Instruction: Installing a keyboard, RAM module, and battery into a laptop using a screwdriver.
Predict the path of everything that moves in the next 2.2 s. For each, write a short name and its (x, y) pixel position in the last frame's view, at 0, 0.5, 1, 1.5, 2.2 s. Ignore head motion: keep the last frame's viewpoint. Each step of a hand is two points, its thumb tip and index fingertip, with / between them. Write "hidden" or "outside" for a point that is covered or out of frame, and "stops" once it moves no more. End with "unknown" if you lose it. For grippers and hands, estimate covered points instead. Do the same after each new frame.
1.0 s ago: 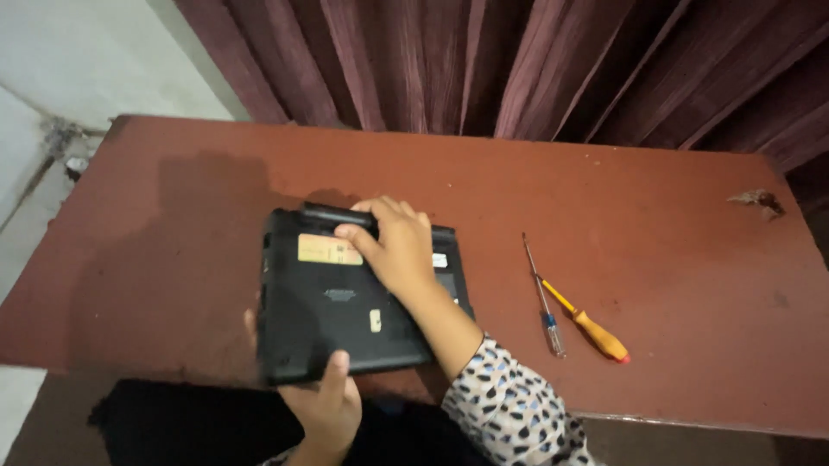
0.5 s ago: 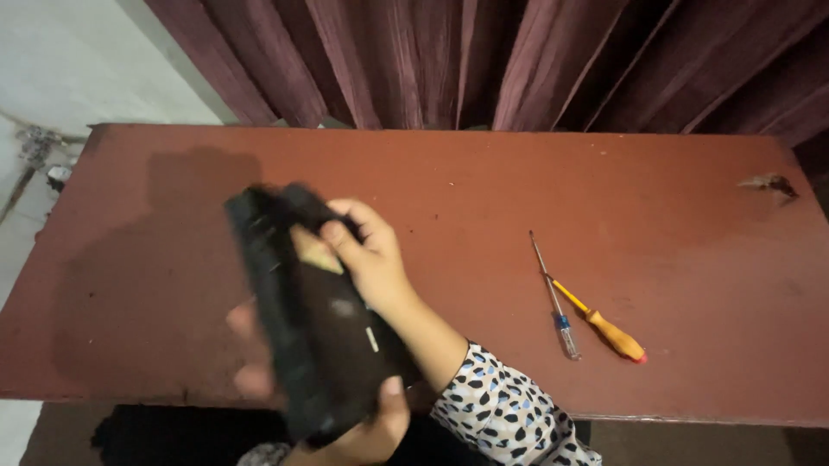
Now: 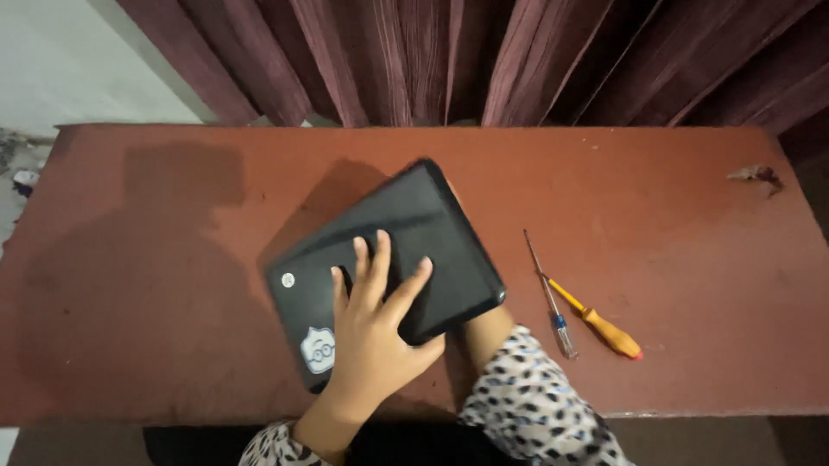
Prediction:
small black HP laptop: (385, 272) (389, 285) (392, 294) (391, 300) (399, 308)
left hand: (436, 334)/(430, 264) (445, 338)/(450, 294) (449, 353)/(460, 316) (451, 371)/(458, 327) (352, 259)/(322, 245)
right hand: (475, 178)/(421, 168) (448, 214)/(439, 190) (461, 221)/(454, 209) (446, 212)/(460, 223) (445, 243)/(449, 222)

